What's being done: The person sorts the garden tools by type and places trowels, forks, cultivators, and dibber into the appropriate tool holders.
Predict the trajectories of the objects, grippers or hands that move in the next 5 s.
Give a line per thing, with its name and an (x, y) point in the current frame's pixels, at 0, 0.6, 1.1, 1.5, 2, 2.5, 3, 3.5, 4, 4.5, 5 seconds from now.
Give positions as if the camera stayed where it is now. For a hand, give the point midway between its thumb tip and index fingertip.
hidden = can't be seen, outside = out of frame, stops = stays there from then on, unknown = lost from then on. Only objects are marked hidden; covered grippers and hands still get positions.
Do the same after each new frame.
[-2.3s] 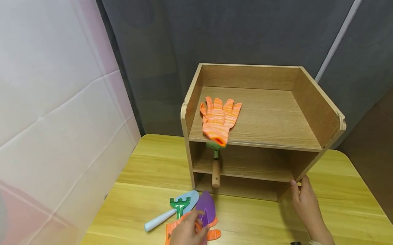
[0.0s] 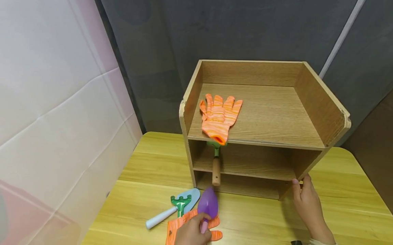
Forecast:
purple trowel with pink handle: (206, 214) (208, 204) (211, 194) (211, 189) (213, 189) (213, 197) (212, 199) (212, 197) (213, 197) (213, 196) (212, 190)
left hand: (201, 225) (205, 209) (206, 195) (206, 189) (207, 189) (209, 186) (207, 185) (206, 184) (207, 184) (206, 181) (205, 186)

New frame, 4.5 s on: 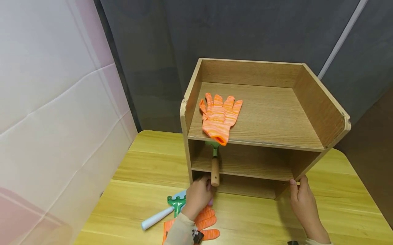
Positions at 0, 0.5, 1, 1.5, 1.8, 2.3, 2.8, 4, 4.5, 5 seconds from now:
orange striped glove: (198, 224) (198, 224) (198, 224) (198, 224) (198, 224) (198, 224) (198, 224) (192, 227) (187, 228) (188, 230)
left hand: (204, 181) (203, 186) (199, 191) (193, 197) (187, 202) (180, 209) (176, 217) (174, 224) (175, 224) (178, 223)

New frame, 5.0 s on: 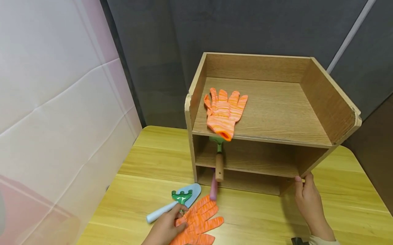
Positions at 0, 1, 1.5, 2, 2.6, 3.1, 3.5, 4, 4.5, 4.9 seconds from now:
orange striped glove: (193, 225) (183, 221) (183, 216) (186, 205) (203, 191) (220, 178) (232, 160) (246, 148) (256, 135) (263, 135)
left hand: (182, 217) (173, 210) (171, 204) (169, 194) (181, 182) (197, 166) (215, 148) (225, 138) (237, 134) (248, 133)

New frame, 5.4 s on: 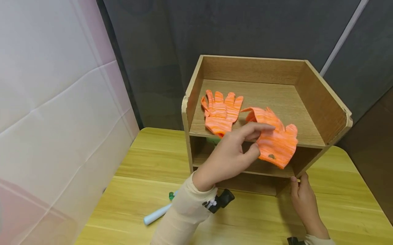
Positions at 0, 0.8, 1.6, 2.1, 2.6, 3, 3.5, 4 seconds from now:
orange striped glove: (274, 135) (271, 128) (272, 127) (272, 128) (271, 122) (272, 118) stops
left hand: (257, 138) (261, 138) (261, 141) (263, 143) (264, 136) (266, 132) (267, 132) (256, 143)

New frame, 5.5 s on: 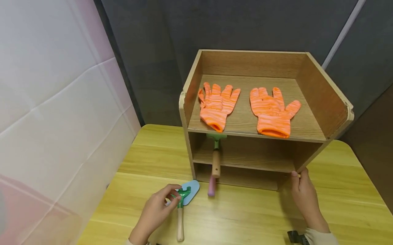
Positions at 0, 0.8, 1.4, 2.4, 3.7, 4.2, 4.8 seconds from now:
green hand rake with pale wooden handle: (181, 208) (181, 208) (180, 209) (178, 210) (196, 197) (208, 185) (225, 171)
left hand: (173, 192) (176, 203) (178, 205) (174, 207) (192, 195) (205, 183) (221, 168)

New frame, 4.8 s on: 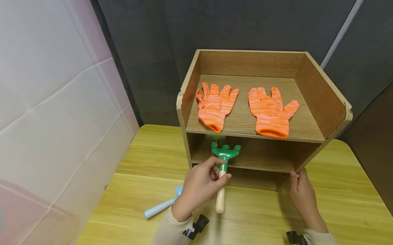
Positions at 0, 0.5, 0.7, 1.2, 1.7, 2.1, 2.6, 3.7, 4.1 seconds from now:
green hand rake with pale wooden handle: (223, 172) (237, 165) (242, 164) (250, 165) (259, 161) (261, 158) (262, 156) (263, 156) (264, 159)
left hand: (219, 169) (234, 162) (239, 161) (246, 161) (254, 157) (256, 154) (258, 151) (256, 151) (254, 150)

